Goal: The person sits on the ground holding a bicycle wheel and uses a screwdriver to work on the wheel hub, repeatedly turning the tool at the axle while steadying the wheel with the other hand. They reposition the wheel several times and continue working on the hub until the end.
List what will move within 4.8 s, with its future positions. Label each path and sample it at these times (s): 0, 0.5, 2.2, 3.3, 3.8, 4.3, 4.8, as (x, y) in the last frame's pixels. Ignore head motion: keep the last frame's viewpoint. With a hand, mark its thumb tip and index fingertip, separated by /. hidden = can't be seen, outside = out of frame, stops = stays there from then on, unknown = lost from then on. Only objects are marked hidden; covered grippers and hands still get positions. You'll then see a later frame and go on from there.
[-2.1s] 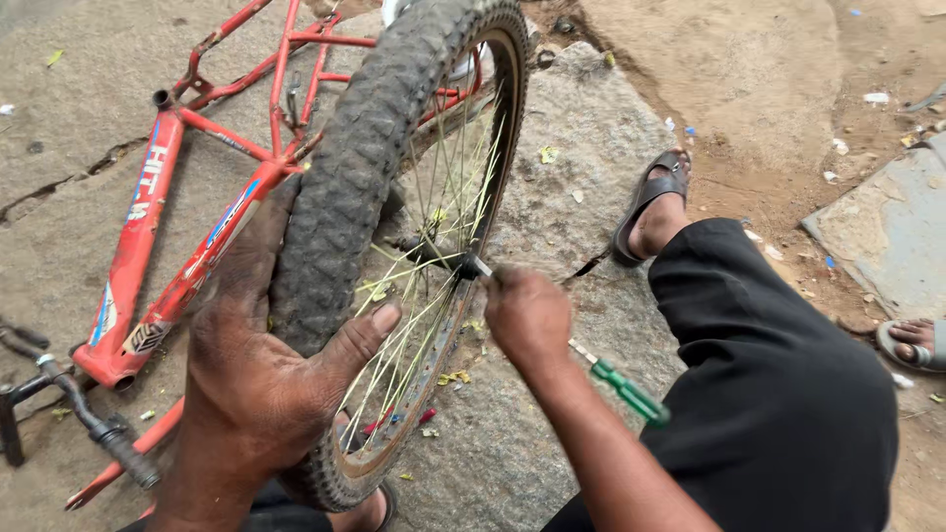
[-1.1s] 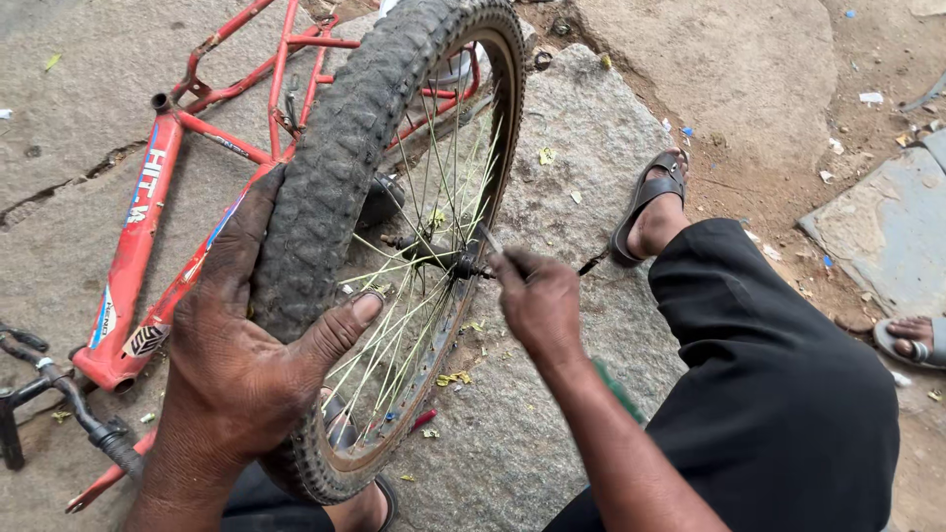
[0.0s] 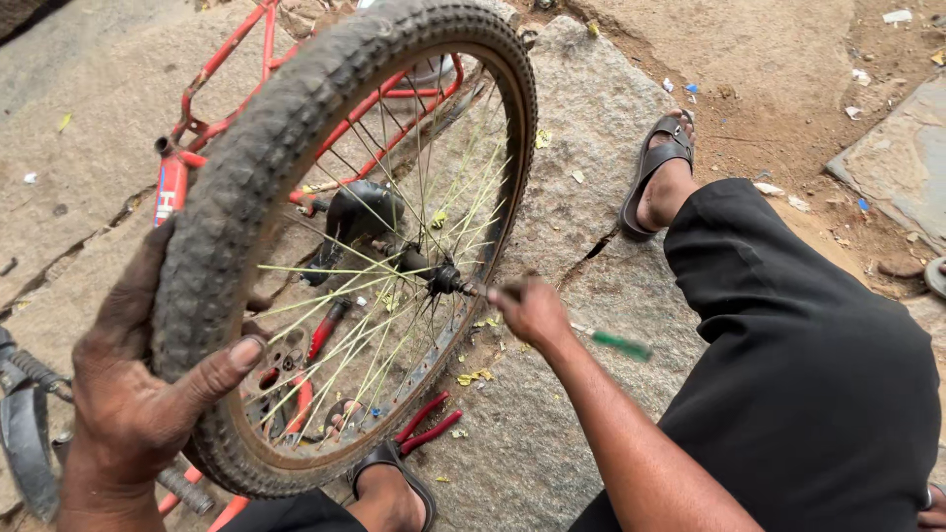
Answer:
bicycle wheel with knobby tyre: (350, 248) (346, 253) hidden (354, 258) (366, 248) (366, 267) (355, 266)
green-handled screwdriver: (569, 324) hidden hidden (549, 326) (590, 307) (575, 267) (568, 277)
right hand: (486, 292)/(496, 299) (470, 294)/(469, 307) (470, 246)/(463, 263) (475, 272)/(470, 274) (499, 249)/(511, 263) (484, 242)/(492, 251) (488, 250)/(487, 268)

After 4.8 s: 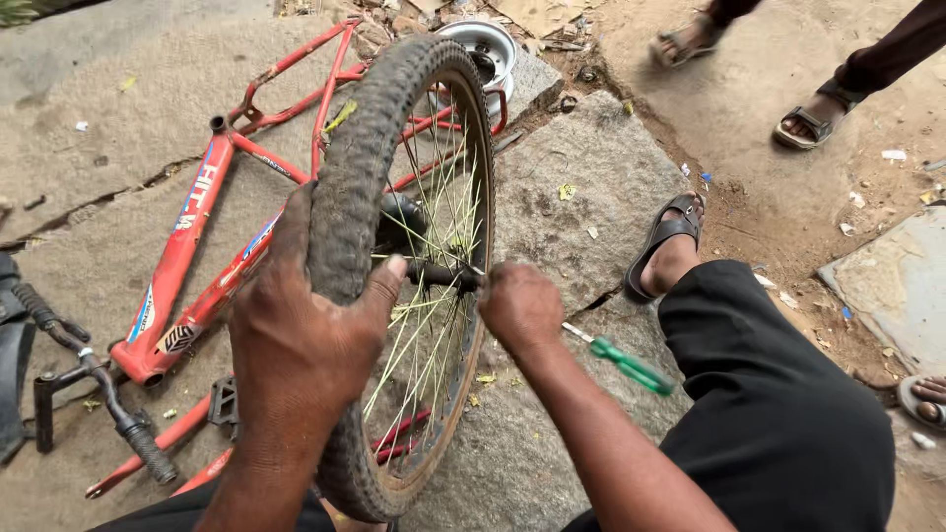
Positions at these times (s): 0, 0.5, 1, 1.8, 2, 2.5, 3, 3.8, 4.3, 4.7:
bicycle wheel with knobby tyre: (402, 276) (406, 276) (419, 283) (412, 274) (393, 266) (407, 285) (425, 292) stops
green-handled screwdriver: (572, 330) (586, 343) (583, 341) (565, 373) (571, 351) (566, 359) (577, 359) (581, 359) (571, 371) (589, 360)
left hand: (394, 266)/(300, 193) (429, 409)/(284, 330) (416, 286)/(320, 207) (411, 261)/(254, 162) (378, 391)/(237, 331) (405, 316)/(298, 228) (437, 327)/(330, 235) (430, 324)/(326, 233) (437, 310)/(331, 218) (438, 301)/(323, 212)
right hand: (501, 289)/(497, 305) (501, 285)/(511, 299) (492, 303)/(501, 313) (488, 325)/(497, 333) (484, 294)/(497, 313) (478, 299)/(491, 314) (485, 300)/(499, 319) (485, 303)/(500, 317) (500, 319)/(499, 330) (488, 301)/(500, 313)

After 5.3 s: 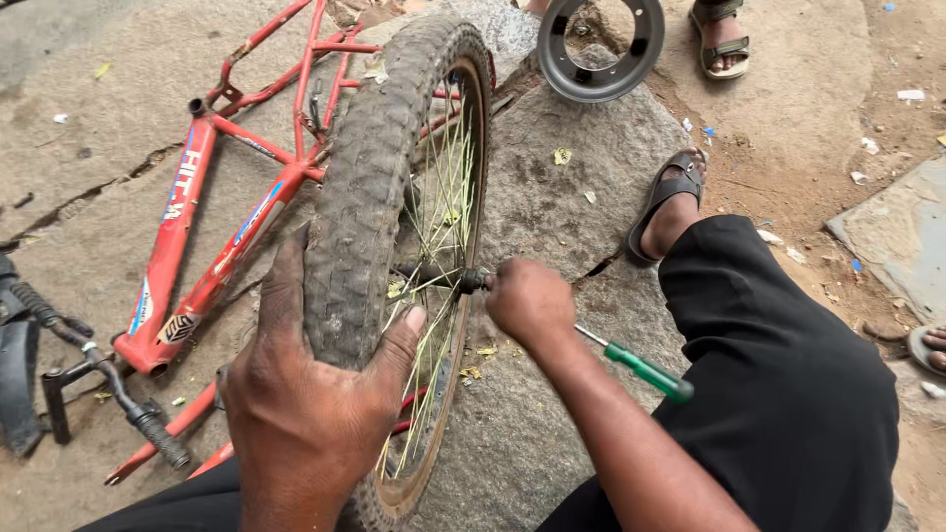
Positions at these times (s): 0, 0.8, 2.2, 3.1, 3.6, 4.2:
bicycle wheel with knobby tyre: (398, 270) (369, 266) stops
green-handled screwdriver: (588, 335) (564, 360) (554, 340) (558, 335) hidden hidden
left hand: (413, 317)/(293, 231) (374, 271)/(255, 191) (382, 284)/(270, 203) (379, 286)/(256, 206) (367, 291)/(243, 218) (374, 298)/(256, 220)
right hand: (496, 284)/(505, 291) (475, 316)/(481, 317) (462, 285)/(473, 287) (467, 278)/(475, 282) (444, 309)/(460, 293) (460, 292)/(466, 303)

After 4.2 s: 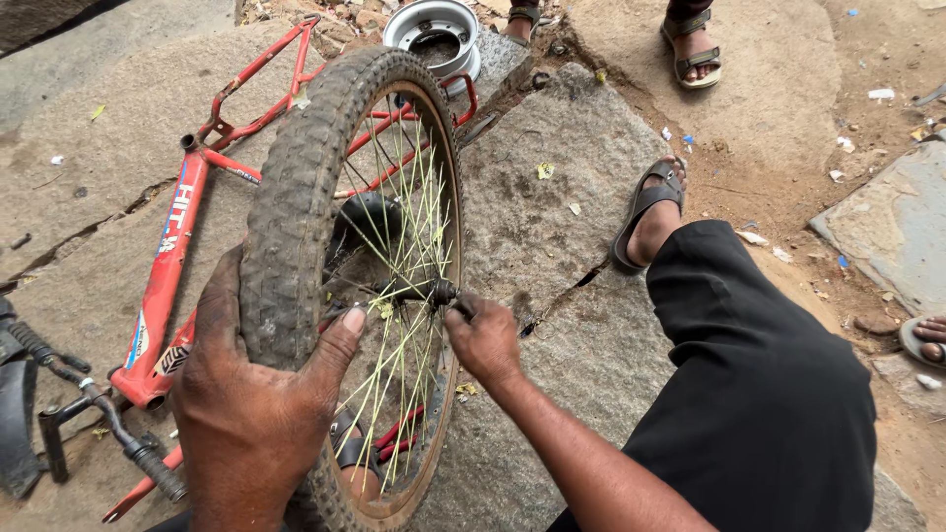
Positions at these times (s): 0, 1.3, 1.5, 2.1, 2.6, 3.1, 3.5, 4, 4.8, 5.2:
bicycle wheel with knobby tyre: (355, 288) (347, 293) (337, 291) (336, 295) (336, 295) (339, 296) (332, 302) (324, 295) stops
green-handled screwdriver: hidden (560, 333) (561, 321) (565, 325) (562, 318) (572, 284) (564, 287) (531, 352) (498, 394) (534, 379)
left hand: (360, 320)/(243, 251) (351, 317)/(243, 255) (333, 315)/(226, 251) (335, 315)/(225, 251) (332, 313)/(219, 245) (336, 328)/(230, 257) (319, 339)/(233, 267) (307, 324)/(224, 253) (311, 317)/(230, 250) (311, 317)/(227, 253)
right hand: (453, 309)/(460, 321) (466, 294)/(476, 299) (462, 303)/(474, 305) (462, 296)/(473, 299) (463, 290)/(474, 299) (463, 288)/(474, 294) (461, 291)/(471, 291) (450, 310)/(454, 318) (441, 358)/(436, 359) (439, 348)/(438, 352)

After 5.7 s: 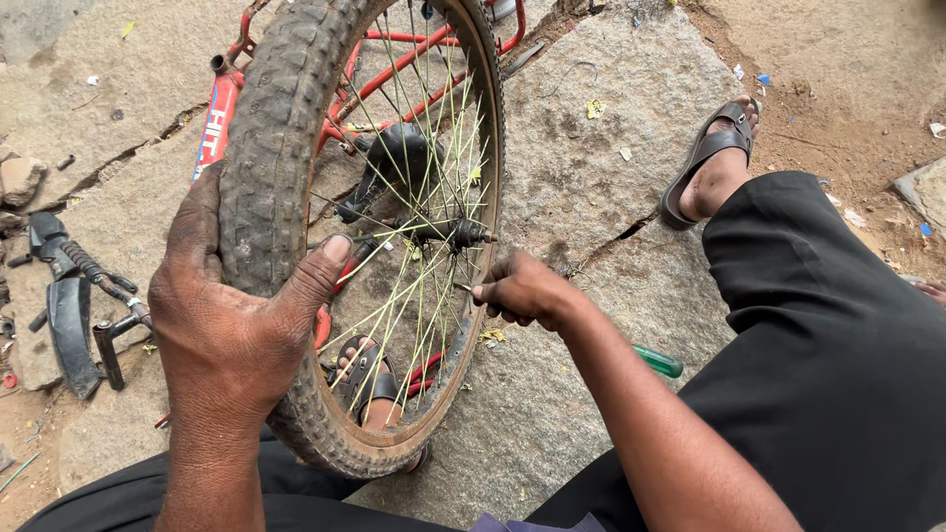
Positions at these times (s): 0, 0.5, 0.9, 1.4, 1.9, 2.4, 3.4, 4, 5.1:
bicycle wheel with knobby tyre: (362, 225) (363, 222) (364, 222) (382, 210) (388, 193) (390, 176) (393, 183) (411, 195) (481, 149)
green-handled screwdriver: (569, 327) (558, 321) (561, 319) (537, 277) (528, 243) (471, 245) (417, 258) (572, 233) (740, 143)
left hand: (344, 245)/(254, 174) (342, 242)/(257, 170) (347, 248)/(243, 166) (328, 244)/(253, 145) (324, 195)/(260, 101) (340, 122)/(271, 53) (318, 153)/(267, 85) (367, 107)/(274, 20) (440, 182)/(367, 115)
right hand: (476, 285)/(479, 297) (463, 294)/(473, 311) (532, 235)/(528, 230) (536, 218)/(525, 218) (529, 208)/(521, 209) (469, 233)/(470, 221) (414, 295)/(417, 293) (597, 267)/(585, 252) (765, 155)/(743, 173)

